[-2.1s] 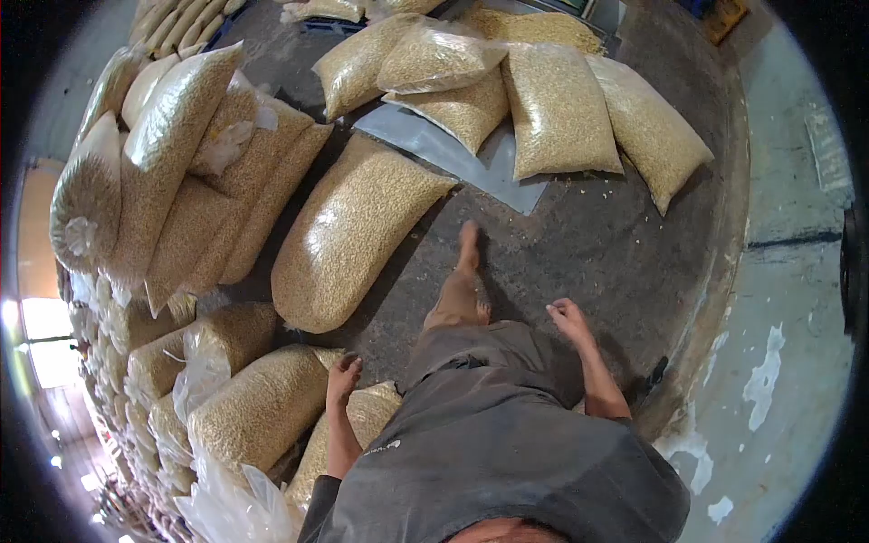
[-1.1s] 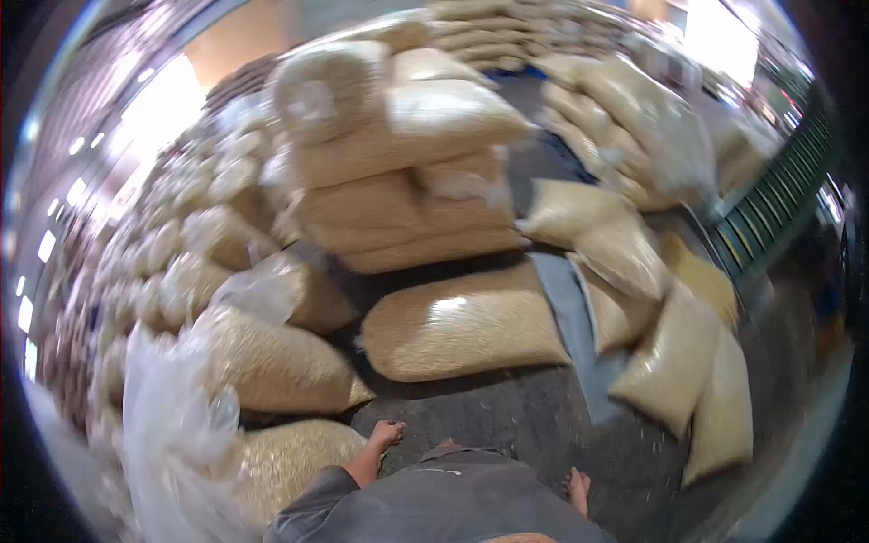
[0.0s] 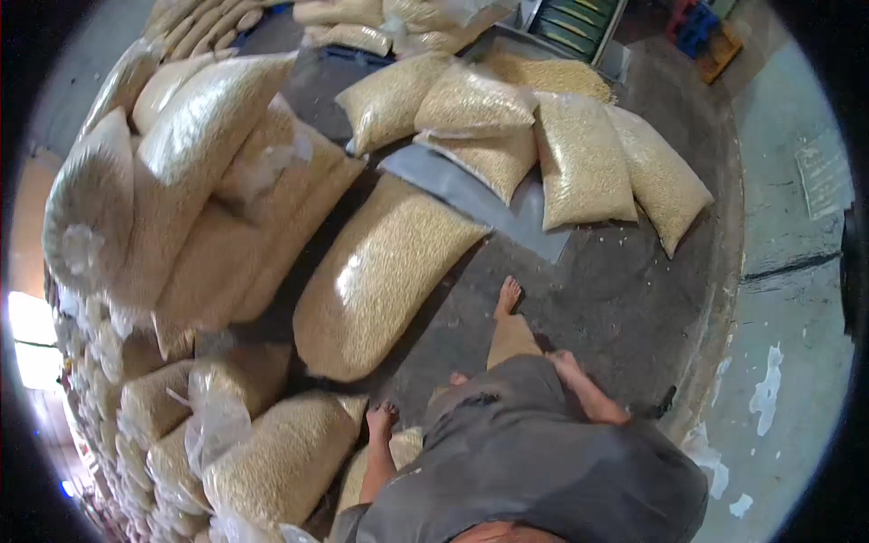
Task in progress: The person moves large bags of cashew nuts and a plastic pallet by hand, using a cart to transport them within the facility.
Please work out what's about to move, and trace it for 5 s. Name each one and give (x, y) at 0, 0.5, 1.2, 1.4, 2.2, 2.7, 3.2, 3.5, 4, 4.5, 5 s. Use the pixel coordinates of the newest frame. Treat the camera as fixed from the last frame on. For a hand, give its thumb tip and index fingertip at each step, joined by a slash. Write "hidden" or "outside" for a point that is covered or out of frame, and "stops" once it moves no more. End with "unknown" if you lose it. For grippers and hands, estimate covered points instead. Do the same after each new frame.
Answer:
clear plastic cashew bag: (471, 102) (471, 102) (471, 102) (471, 102) (480, 105) (484, 111) (496, 101) (496, 105) (495, 88) (504, 71) (498, 79)
left hand: (388, 401)/(390, 403) (453, 250)/(451, 255) (459, 191)/(458, 197) (438, 127)/(438, 134) (420, 93)/(419, 107) (424, 99)/(428, 109) (466, 71)/(454, 81) (452, 88)/(443, 101) (449, 78)/(445, 86) (465, 60)/(462, 68) (456, 75)/(453, 84)
right hand: (547, 354)/(548, 360) (601, 246)/(601, 255) (592, 176)/(589, 187) (547, 101)/(550, 115) (529, 112)/(533, 124) (533, 123)/(531, 139) (555, 134)/(546, 148) (551, 123)/(543, 139) (538, 100)/(533, 114) (545, 74)/(538, 83) (543, 73)/(539, 81)

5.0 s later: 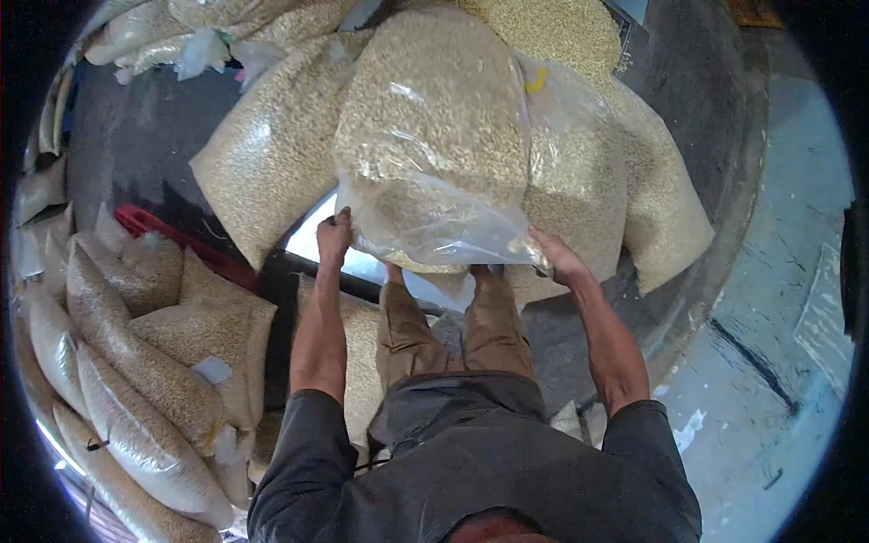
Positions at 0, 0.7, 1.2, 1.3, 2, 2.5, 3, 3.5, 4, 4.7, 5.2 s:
clear plastic cashew bag: (434, 149) (424, 159) (423, 147) (425, 134) (428, 132) (478, 169) (573, 285) (676, 306) (734, 432) (722, 394) (658, 209)
left hand: (348, 210)/(348, 222) (340, 243)/(332, 240) (340, 201)/(340, 204) (322, 198)/(325, 206) (386, 235)/(379, 242) (373, 261)/(373, 252) (420, 364)/(411, 349) (581, 351)/(567, 335) (658, 487)/(658, 451) (699, 502)/(684, 497) (382, 463)/(376, 412)
right hand: (534, 228)/(522, 236) (529, 272)/(534, 246) (491, 206)/(482, 193) (525, 183)/(516, 175) (459, 277)/(444, 267) (578, 273)/(565, 283) (628, 378)/(618, 387) (699, 383)/(687, 387) (766, 450)/(748, 438) (662, 430)/(708, 379) (723, 301)/(744, 282)

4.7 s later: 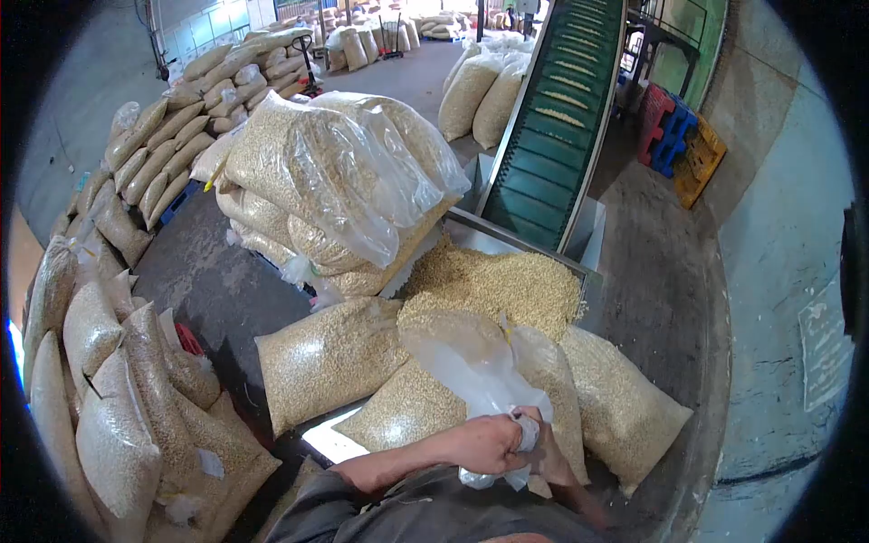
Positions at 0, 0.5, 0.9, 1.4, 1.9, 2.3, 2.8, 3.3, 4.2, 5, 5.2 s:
clear plastic cashew bag: (472, 373) (510, 367) (482, 321) (530, 314) (599, 321) (611, 321) (620, 336) (627, 379) (600, 501) (642, 522) (638, 522)
left hand: (525, 463)/(503, 456) (342, 402)/(348, 394) (348, 494)/(353, 502) (336, 438)/(340, 444) (373, 450)/(376, 457) (375, 455)/(378, 461) (398, 481)/(397, 486) (394, 492)/(396, 496) outside outside outside
right hand: (505, 454)/(519, 410) (572, 399)/(591, 384) (541, 314)/(546, 302) (636, 262)/(635, 252) (720, 295)/(722, 283) (722, 339)/(721, 307) (695, 346)/(708, 324) (698, 394)/(711, 379) (657, 520)/(672, 493) (674, 534)/(685, 523) (674, 535)/(685, 521)

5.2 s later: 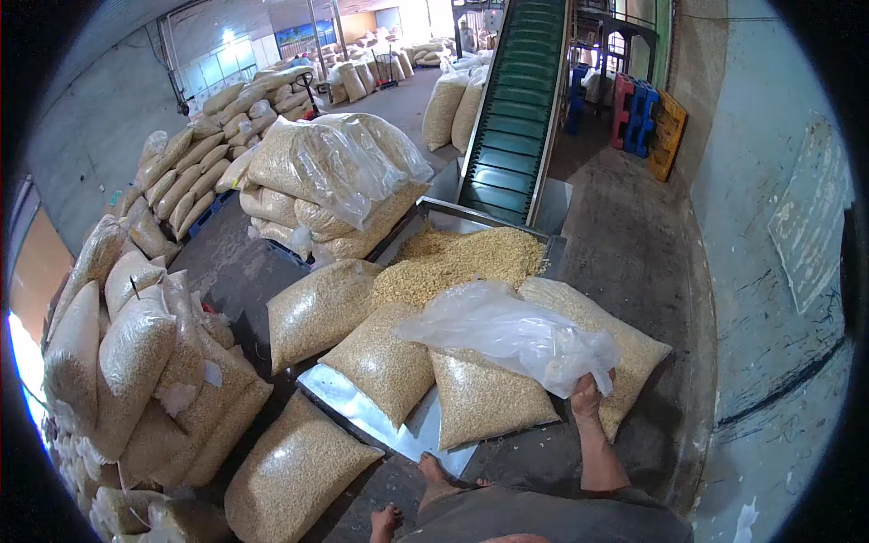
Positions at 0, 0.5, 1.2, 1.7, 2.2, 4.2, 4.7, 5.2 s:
clear plastic cashew bag: (505, 331) (481, 341) (364, 434) (329, 459) (263, 514) hidden hidden hidden
left hand: (392, 503)/(395, 508) (400, 483)/(384, 472) (382, 451)/(347, 428) (398, 486)/(387, 467) (352, 538)/(341, 516) unknown
right hand: (574, 370)/(585, 354) (529, 387)/(533, 364) (448, 506)/(445, 484) (436, 503)/(415, 463) outside/(298, 509) unknown

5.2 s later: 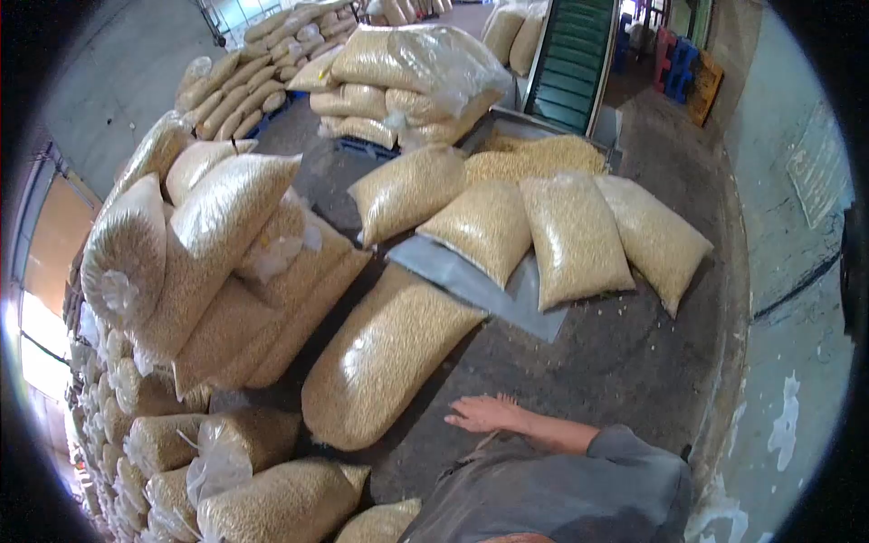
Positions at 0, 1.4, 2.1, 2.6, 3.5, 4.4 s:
left hand: (236, 532)/(233, 536) (358, 264)/(359, 270) (328, 223)/(329, 226) (305, 130)/(303, 129) (291, 140)/(287, 141) (268, 110)/(262, 112)
right hand: (457, 411)/(465, 402) (483, 223)/(493, 230) (453, 195)/(462, 202) (416, 153)/(424, 162) (408, 137)/(415, 145) (378, 109)/(384, 116)

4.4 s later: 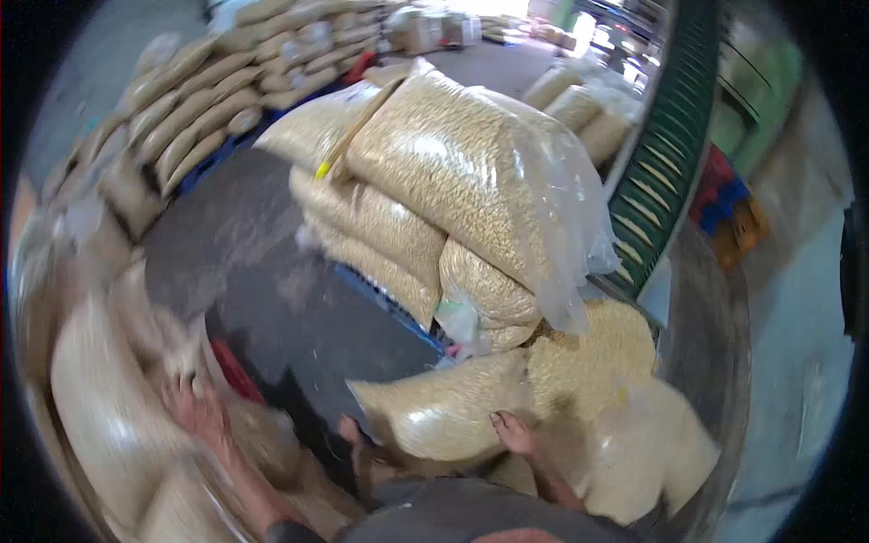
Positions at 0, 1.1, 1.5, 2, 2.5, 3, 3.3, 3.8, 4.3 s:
left hand: (201, 381)/(187, 379) (156, 313)/(155, 325) (199, 281)/(199, 290) (210, 221)/(210, 229) (205, 162)/(203, 167) (251, 126)/(249, 132) (268, 115)/(266, 121) (308, 81)/(306, 85) (342, 67)/(340, 70)
right hand: (497, 418)/(498, 418) (366, 296)/(381, 306) (284, 219)/(295, 226) (244, 118)/(250, 117) (281, 101)/(287, 98) (304, 86)/(307, 84) (316, 64)/(320, 65) (326, 99)/(324, 105) (387, 58)/(387, 61)

